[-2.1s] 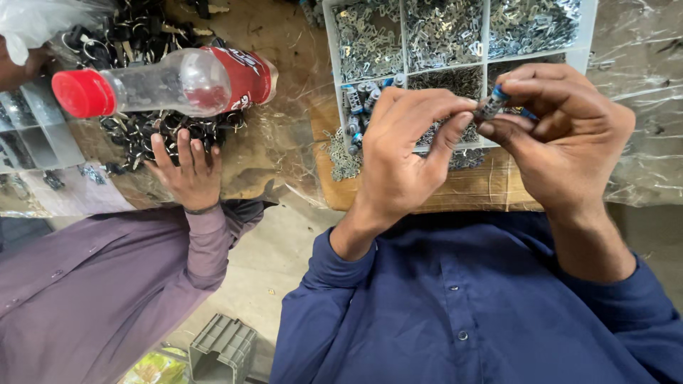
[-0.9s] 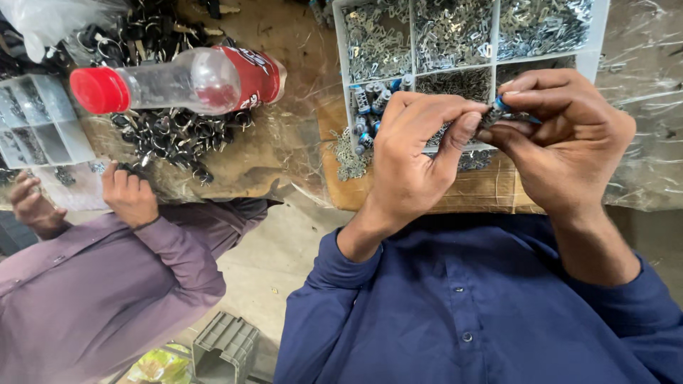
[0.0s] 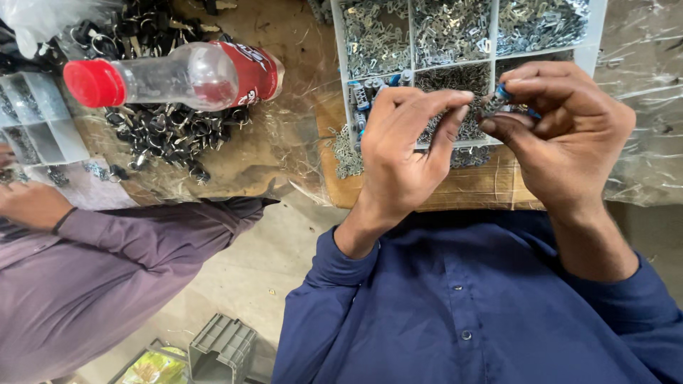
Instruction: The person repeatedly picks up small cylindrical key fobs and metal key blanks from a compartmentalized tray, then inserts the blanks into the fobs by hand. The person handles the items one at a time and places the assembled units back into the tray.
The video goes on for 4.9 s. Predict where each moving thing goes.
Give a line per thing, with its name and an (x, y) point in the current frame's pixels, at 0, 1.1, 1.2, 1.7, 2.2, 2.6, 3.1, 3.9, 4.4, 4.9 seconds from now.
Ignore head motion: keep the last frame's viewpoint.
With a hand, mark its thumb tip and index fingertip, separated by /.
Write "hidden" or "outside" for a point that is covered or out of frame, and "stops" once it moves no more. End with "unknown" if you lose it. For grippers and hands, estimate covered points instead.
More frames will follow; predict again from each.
lock cylinder with blue cap: (495, 102) (593, 148) (626, 194) (608, 217) (576, 191) (655, 218) (641, 175) (557, 242) (547, 253) (551, 247)
black-headed keys on a ring: hidden hidden hidden hidden (544, 198) (493, 252) (595, 189) stops
left hand: (462, 112)/(462, 98) (546, 159)/(567, 137) outside outside (551, 207)/(566, 198) (517, 260)/(520, 252) (532, 223)/(540, 205) (485, 231)/(502, 209) (522, 214)/(530, 181) (517, 222)/(528, 181)
right hand: (483, 119)/(513, 94) (578, 179)/(613, 138) (607, 217)/(649, 186) (596, 235)/(631, 213) (568, 208)/(598, 177) (640, 237)/outside (627, 184)/(664, 162) (549, 251)/(570, 230) (536, 263)/(556, 244) (542, 258)/(563, 240)

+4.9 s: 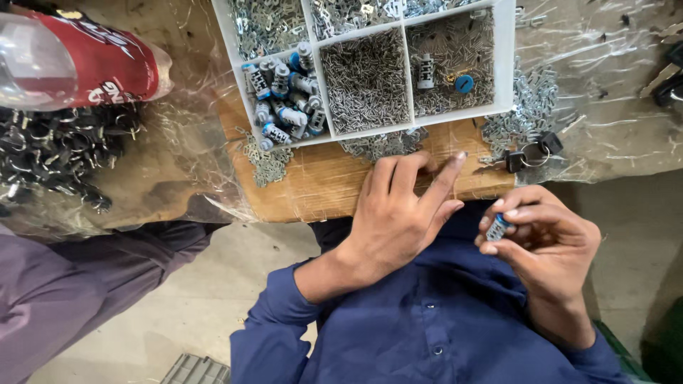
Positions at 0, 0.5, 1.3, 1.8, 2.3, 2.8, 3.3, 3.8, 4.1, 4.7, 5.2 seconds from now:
lock cylinder with blue cap: (496, 228) (469, 229) (414, 243) (374, 251) (378, 236) (413, 235) (422, 223) (405, 231) (408, 239) (424, 227) (480, 234)
left hand: (457, 205)/(460, 158) (429, 216)/(438, 195) (387, 256)/(375, 249) (351, 268)/(341, 256) (345, 233)/(330, 212) (345, 211)/(310, 175) (397, 239)/(390, 234) (387, 251)/(387, 237) (378, 222)/(372, 210) (402, 235)/(407, 230) (463, 216)/(466, 197)
right hand: (488, 241)/(506, 219) (467, 240)/(480, 214) (419, 257)/(410, 231) (381, 265)/(366, 236) (385, 252)/(373, 225) (415, 251)/(412, 220) (425, 237)/(425, 206) (407, 247)/(405, 216) (413, 253)/(406, 227) (424, 239)/(423, 211) (476, 252)/(480, 224)

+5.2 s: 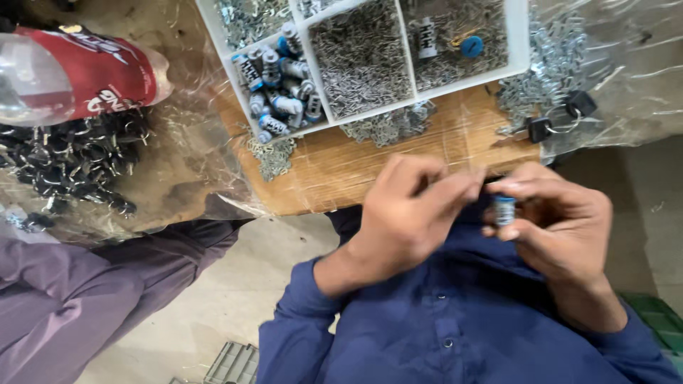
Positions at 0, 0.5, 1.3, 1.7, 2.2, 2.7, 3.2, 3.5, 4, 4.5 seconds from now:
lock cylinder with blue cap: (505, 210) (494, 200) (460, 194) (429, 240) (412, 208) (405, 187) (424, 175) (431, 177) (412, 204) (424, 189)
left hand: (485, 190)/(488, 167) (458, 204)/(463, 198) (430, 209)/(420, 201) (404, 253)/(400, 216) (342, 173)/(304, 140) (330, 201)/(331, 180) (351, 201)/(345, 201) (405, 198)/(398, 198) (400, 220)/(389, 196) (352, 169)/(316, 140)
right hand: (501, 229)/(506, 199) (494, 216)/(503, 183) (464, 211)/(468, 180) (438, 241)/(432, 218) (414, 221)/(406, 193) (412, 201)/(403, 175) (429, 190)/(421, 160) (434, 194)/(428, 164) (419, 218)/(407, 194) (428, 206)/(420, 178)

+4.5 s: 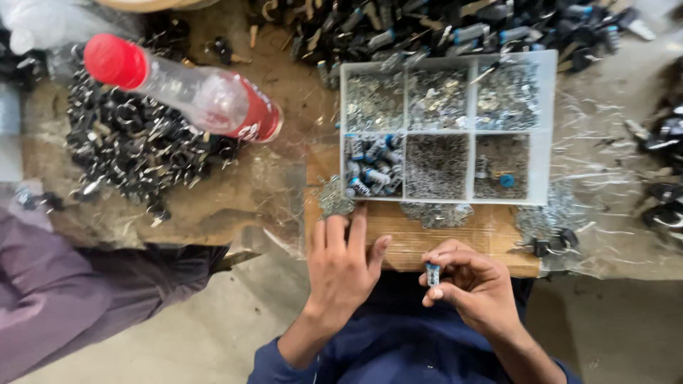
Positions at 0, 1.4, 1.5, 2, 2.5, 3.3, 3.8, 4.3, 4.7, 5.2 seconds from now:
lock cylinder with blue cap: (433, 274) (450, 263) (447, 261) (439, 274) (431, 276) (584, 288) (464, 272) hidden hidden hidden
black-headed keys on a ring: (555, 243) (555, 243) (555, 243) (555, 243) (555, 243) (555, 243) (431, 266) hidden hidden hidden
left hand: (384, 242)/(361, 211) (352, 279)/(351, 269) (358, 278)/(356, 265) (375, 263)/(355, 225) (367, 266)/(368, 258) (526, 252)/(543, 229) (453, 264)/(433, 260) (371, 120)/(366, 92) (367, 158)/(372, 143) (432, 164)/(435, 154)
right hand: (433, 290)/(432, 264) (446, 276)/(452, 254) (446, 275)/(452, 253) (439, 288)/(444, 267) (432, 290)/(434, 264) (563, 298)/(556, 276) (470, 272)/(464, 262) (423, 178)/(410, 157) (428, 151)/(406, 129) (479, 157)/(484, 134)

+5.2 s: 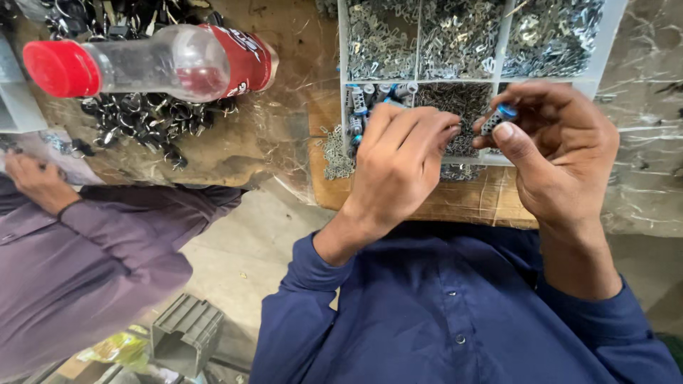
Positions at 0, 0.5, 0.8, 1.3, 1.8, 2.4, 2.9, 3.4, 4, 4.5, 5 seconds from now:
lock cylinder with blue cap: (498, 118) (492, 130) (485, 136) (480, 143) (482, 144) (481, 146) (479, 146) (512, 116) (495, 145) (491, 143) (498, 124)
left hand: (442, 134)/(446, 123) (456, 139)/(452, 131) (471, 135)/(469, 125) (462, 145)/(464, 134) (465, 148)/(460, 142) (463, 154)/(456, 149) (459, 157)/(453, 155) (461, 128)/(462, 115) (478, 144)/(450, 140) (480, 148)/(453, 145) (463, 128)/(467, 114)
right hand: (503, 126)/(514, 94) (480, 143)/(505, 113) (475, 148)/(502, 121) (477, 151)/(495, 129) (474, 152)/(496, 136) (474, 150)/(494, 130) (477, 151)/(498, 139) (497, 133)/(525, 102) (483, 151)/(509, 135) (475, 154)/(498, 138) (485, 137)/(513, 105)

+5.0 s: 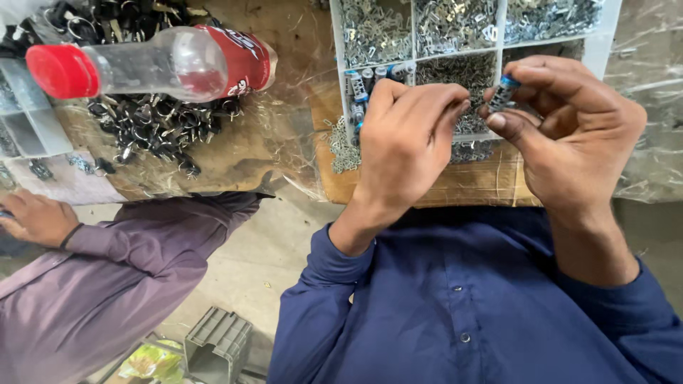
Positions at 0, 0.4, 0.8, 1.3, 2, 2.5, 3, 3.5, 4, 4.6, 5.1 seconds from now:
lock cylinder with blue cap: (501, 95) (488, 99) (494, 102) (511, 84) (489, 139) (602, 252) (611, 285) (641, 297) (622, 249) (429, 238) (424, 238)
black-headed keys on a ring: hidden hidden hidden hidden hidden hidden hidden (585, 200) (560, 194) stops
left hand: (463, 102)/(466, 87) (468, 102)/(457, 92) (477, 111)/(462, 111) (460, 94)/(459, 83) (488, 135)/(475, 115) outside (533, 268)/(550, 260) (546, 239)/(563, 224) (464, 221)/(485, 209) (366, 215)/(365, 200) (383, 209)/(367, 181)
right hand: (488, 109)/(515, 73) (482, 108)/(508, 83) (484, 113)/(507, 95) (498, 99)/(526, 73) (500, 140)/(517, 117) (589, 264)/(623, 252) (598, 298)/(630, 283) (606, 305)/(657, 299) (593, 262)/(647, 253) (430, 250)/(431, 225) (426, 250)/(426, 230)

